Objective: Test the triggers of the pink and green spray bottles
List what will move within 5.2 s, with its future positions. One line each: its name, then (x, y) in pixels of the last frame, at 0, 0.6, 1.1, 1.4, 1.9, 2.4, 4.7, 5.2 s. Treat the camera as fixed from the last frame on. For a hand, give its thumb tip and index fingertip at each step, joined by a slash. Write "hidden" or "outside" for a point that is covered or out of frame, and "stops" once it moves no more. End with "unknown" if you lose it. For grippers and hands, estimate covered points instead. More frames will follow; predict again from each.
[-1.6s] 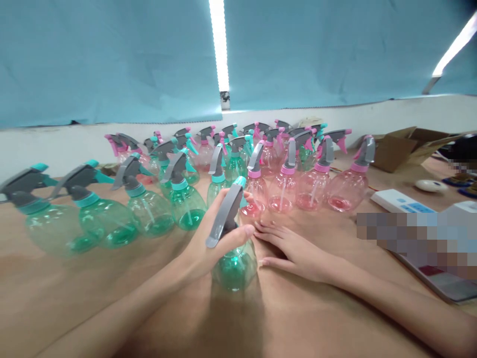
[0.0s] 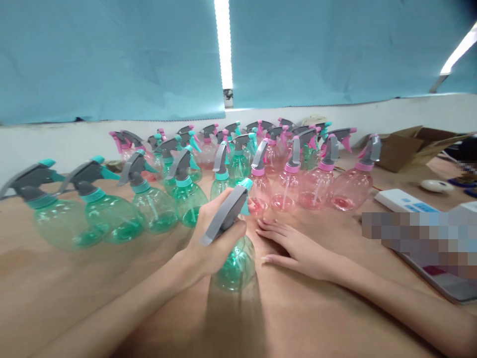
green spray bottle: (234, 250) (234, 248) (234, 248) (235, 248) (236, 247) hidden outside (27, 238)
green spray bottle: (60, 218) (60, 218) (60, 218) (60, 218) (60, 218) (60, 218) (60, 218) (64, 230)
left hand: (246, 221)/(234, 222) (246, 220)/(239, 216) (246, 221)/(240, 216) (248, 217)/(242, 213) (246, 218)/(253, 201) unknown
right hand: (263, 264)/(256, 232) (264, 263)/(255, 232) (264, 263)/(255, 230) (264, 263)/(256, 231) (264, 264)/(257, 231) (264, 263)/(257, 232) (15, 258)/(56, 221) (18, 245)/(45, 231)

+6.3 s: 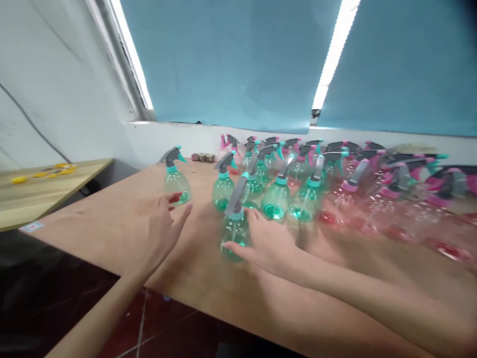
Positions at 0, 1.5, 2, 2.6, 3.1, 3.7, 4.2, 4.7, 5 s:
green spray bottle: (236, 229) (338, 230) (339, 231) (332, 227) stops
left hand: (189, 203)/(180, 195) (352, 208)/(358, 198) (354, 209)/(354, 208) (347, 207)/(354, 195) (347, 206)/(351, 196) (350, 207)/(347, 201) stops
right hand: (228, 242)/(240, 213) (347, 253)/(335, 237) (344, 255)/(333, 236) (348, 258)/(336, 236) stops

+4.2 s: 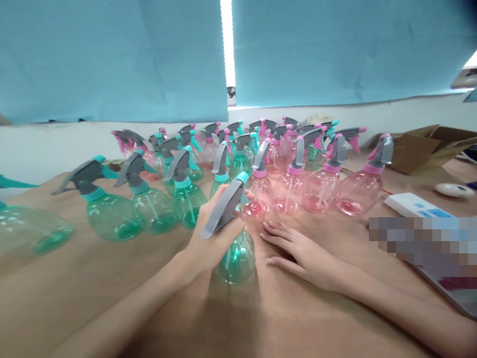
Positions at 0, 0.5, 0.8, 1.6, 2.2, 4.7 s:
left hand: (242, 219)/(235, 213) (240, 220)/(236, 213) (240, 220)/(234, 214) (239, 220)/(239, 218) (239, 215)/(246, 198) (237, 217)/(234, 214)

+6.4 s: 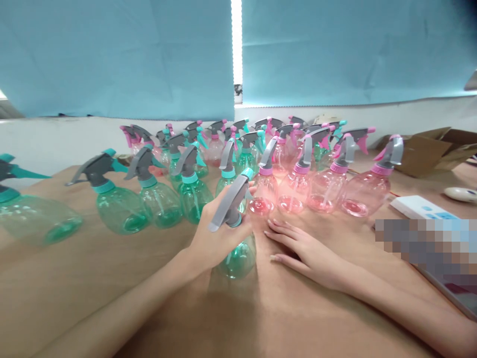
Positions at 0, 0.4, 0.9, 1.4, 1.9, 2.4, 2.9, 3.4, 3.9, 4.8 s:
green spray bottle: (236, 239) (235, 239) (236, 238) (237, 237) (237, 236) (237, 237) (237, 239) (239, 241) (238, 242) (168, 275)
left hand: (249, 216)/(256, 191) (249, 216)/(255, 192) (246, 214)/(251, 200) (249, 214)/(255, 193) (249, 214)/(254, 187) (248, 213)/(253, 192) (247, 215)/(247, 209) (252, 214)/(255, 192) (255, 215)/(254, 189) (183, 275)/(178, 244)
right hand: (273, 259)/(264, 233) (273, 258)/(263, 234) (273, 258)/(265, 233) (273, 259)/(265, 233) (273, 259)/(264, 233) (273, 258)/(265, 233) (272, 258)/(262, 234) (272, 256)/(263, 234) (268, 263)/(260, 239) (189, 317)/(193, 257)

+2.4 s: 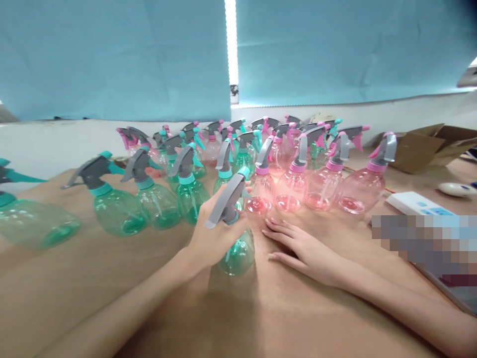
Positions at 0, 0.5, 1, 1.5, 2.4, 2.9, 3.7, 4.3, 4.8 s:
green spray bottle: (233, 237) (233, 239) (235, 240) (235, 241) (169, 273) (49, 253) (79, 222) (75, 213) (75, 213)
green spray bottle: (116, 205) (116, 205) (116, 205) (116, 205) (116, 205) (116, 205) (114, 214) (108, 218) (105, 309)
left hand: (244, 213)/(249, 191) (244, 215)/(243, 209) (248, 214)/(251, 192) (251, 215)/(250, 188) (180, 276)/(175, 245) (55, 246)/(42, 229) (82, 219)/(67, 201) (64, 228)/(45, 209) (112, 285)/(117, 239)
right hand: (271, 256)/(263, 232) (270, 257)/(260, 233) (269, 254)/(261, 233) (266, 262)/(258, 238) (188, 317)/(191, 258) (86, 244)/(102, 212) (91, 223)/(120, 190) (86, 231)/(110, 201) (94, 341)/(112, 278)

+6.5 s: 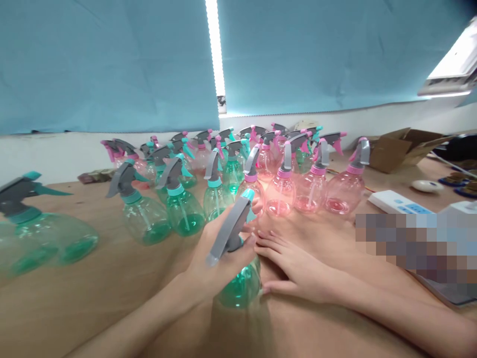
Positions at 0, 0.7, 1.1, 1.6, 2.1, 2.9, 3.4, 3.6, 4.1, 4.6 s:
left hand: (255, 236)/(256, 224) (253, 241)/(259, 213) (253, 242)/(258, 218) (251, 239)/(248, 235) unknown

